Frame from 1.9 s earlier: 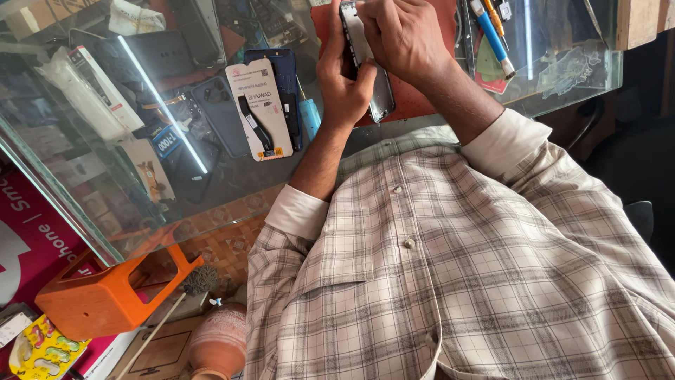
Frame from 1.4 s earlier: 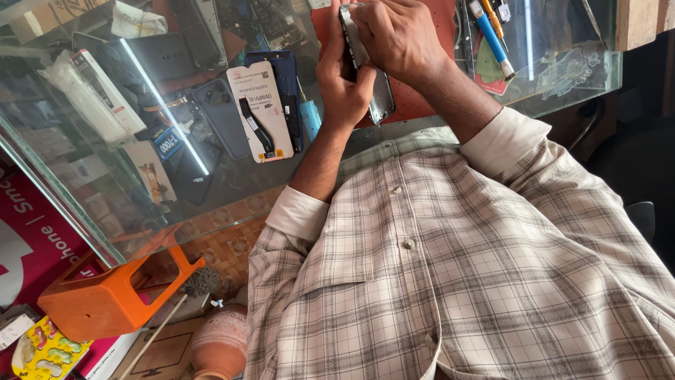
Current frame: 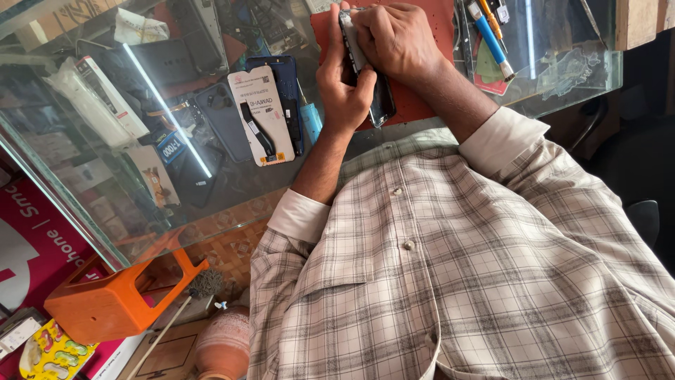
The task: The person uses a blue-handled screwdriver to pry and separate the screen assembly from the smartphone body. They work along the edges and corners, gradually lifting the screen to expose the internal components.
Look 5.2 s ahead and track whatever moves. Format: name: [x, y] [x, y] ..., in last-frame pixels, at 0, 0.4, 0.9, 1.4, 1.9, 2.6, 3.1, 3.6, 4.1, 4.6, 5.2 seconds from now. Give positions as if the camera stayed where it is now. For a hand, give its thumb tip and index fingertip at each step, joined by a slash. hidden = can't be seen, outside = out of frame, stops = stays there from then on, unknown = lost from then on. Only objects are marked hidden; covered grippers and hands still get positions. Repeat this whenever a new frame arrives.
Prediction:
right hand: [358, 22]/[365, 22] [364, 24]/[370, 26] [361, 25]/[371, 25] [379, 22]/[381, 18] [381, 30]/[392, 37] [399, 106]/[406, 104] [396, 35]/[402, 28] [366, 21]/[364, 19] [380, 21]/[379, 16] [383, 39]/[393, 41] [398, 111]/[408, 106]

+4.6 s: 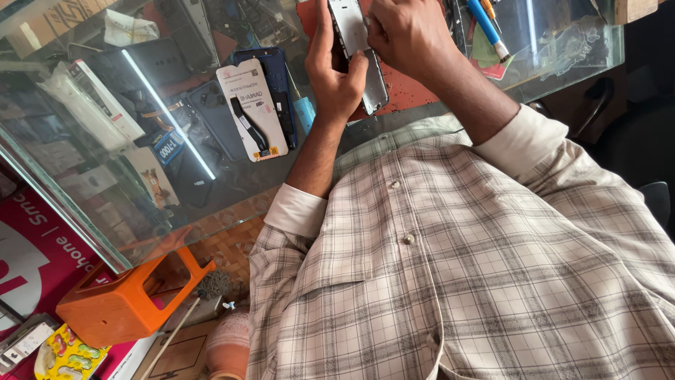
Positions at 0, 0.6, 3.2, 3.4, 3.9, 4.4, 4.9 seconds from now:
right hand: [374, 22]/[384, 25] [393, 98]/[403, 92] unknown

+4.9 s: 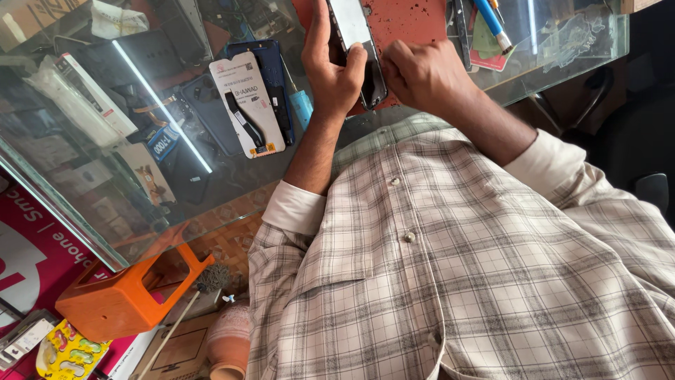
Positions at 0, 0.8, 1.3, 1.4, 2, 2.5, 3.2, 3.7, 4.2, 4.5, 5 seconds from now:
opened smartphone body: [356, 45] [339, 53] [352, 77] [353, 79] [356, 80] [360, 88] [359, 89] [353, 89] [356, 91] [354, 88] [352, 79]
left hand: [353, 47]/outside [343, 57]/[312, 39] [362, 81]/[310, 38] [363, 82]/[318, 37] [368, 83]/[324, 37] [371, 88]/[341, 51] [367, 89]/[339, 54] [363, 90]/[329, 55] [365, 89]/[334, 56] [365, 86]/[331, 52] [361, 80]/[333, 38]
right hand: [384, 64]/[396, 61] [409, 63]/[412, 62] [394, 66]/[400, 63] [395, 66]/[400, 62] [393, 70]/[400, 64] [394, 80]/[402, 75] [395, 75]/[403, 71] [398, 74]/[404, 72] [398, 72]/[406, 69] [397, 71]/[403, 67] [397, 63]/[403, 54]

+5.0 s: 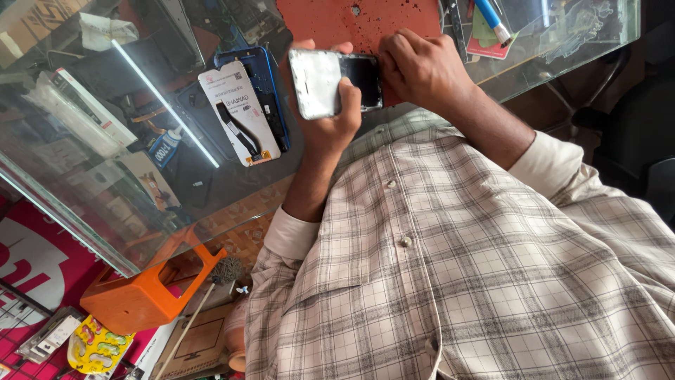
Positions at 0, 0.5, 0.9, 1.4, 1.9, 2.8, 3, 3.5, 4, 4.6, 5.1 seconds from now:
opened smartphone body: [336, 82] [333, 66] [333, 67] [339, 86] [334, 74] [333, 64] [319, 70] [309, 75] [312, 77] stops
left hand: [346, 82]/[312, 43] [339, 69]/[309, 25] [342, 73]/[310, 28] [351, 87]/[317, 52] [341, 77]/[309, 35] [338, 68]/[308, 26] [327, 70]/[283, 39] [318, 71]/[274, 56] [319, 72]/[277, 57] [324, 72]/[282, 56] [327, 73]/[285, 58]
right hand: [384, 61]/[389, 52] [379, 58]/[385, 51] [382, 59]/[385, 52] [385, 67]/[392, 65] [382, 52]/[389, 50] [385, 47]/[391, 46] [393, 41]/[398, 42] [371, 61]/[376, 57] [369, 59]/[372, 55] [370, 66]/[375, 63] [374, 69]/[377, 64]

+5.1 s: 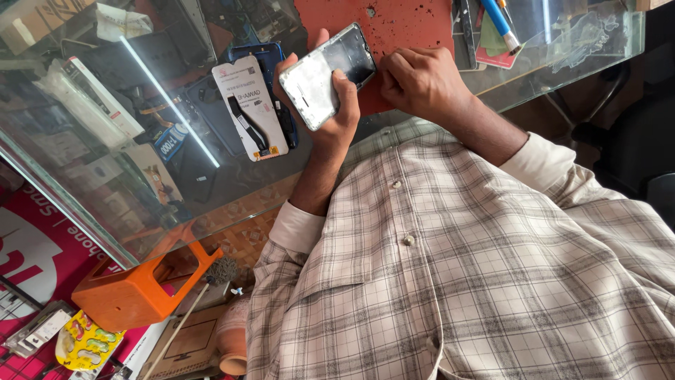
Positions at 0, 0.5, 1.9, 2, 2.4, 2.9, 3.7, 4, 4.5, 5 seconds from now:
opened smartphone body: [328, 75] [330, 78] [364, 85] [357, 82] [360, 84] [362, 81] [363, 82] [363, 78] [363, 80] [352, 60]
blue-handled brush tool: [496, 17] [496, 17] [496, 17] [496, 17] [488, 10] [394, 48] [385, 45] [406, 88] [390, 51] [440, 87]
left hand: [338, 74]/[299, 56] [340, 82]/[294, 60] [353, 50]/[348, 36] [345, 45]/[339, 32] [343, 39]/[337, 40] [344, 30]/[341, 33] [342, 29]/[339, 33] [339, 27]/[335, 30] [339, 26]/[336, 32] [318, 15]/[314, 10]
right hand: [384, 72]/[388, 66] [491, 17]/[484, 11] [372, 52]/[377, 11] [394, 38]/[402, 5] [493, 17]/[502, 5] [394, 50]/[383, 27] [385, 55]/[373, 29] [405, 87]/[386, 63] [391, 76]/[374, 42] [439, 99]/[428, 75]

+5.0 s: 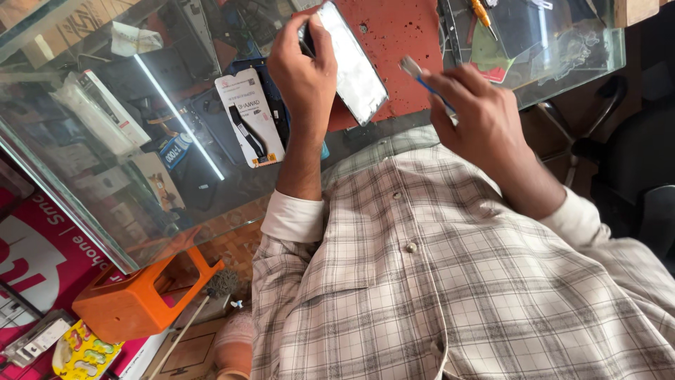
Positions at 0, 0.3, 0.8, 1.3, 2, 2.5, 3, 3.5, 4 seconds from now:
opened smartphone body: [348, 65] [342, 60] [334, 50] [336, 50] [349, 79] [353, 85] [354, 84] stops
blue-handled brush tool: [432, 90] [399, 84] [391, 129] [407, 74] [415, 79] [385, 49] [384, 44] [394, 83] [415, 117]
left hand: [315, 22]/[312, 18] [307, 20]/[303, 13] [298, 31]/[292, 27] [301, 36]/[295, 30] [323, 29]/[323, 33] [337, 28]/[333, 36] [337, 30]/[334, 37] [333, 27]/[331, 32] [331, 26]/[330, 33]
right hand: [432, 103]/[421, 80] [399, 97]/[386, 77] [394, 123]/[380, 102] [402, 100]/[393, 75] [413, 93]/[402, 73] [380, 56]/[374, 34] [381, 52]/[378, 33] [393, 82]/[392, 63] [421, 124]/[418, 108]

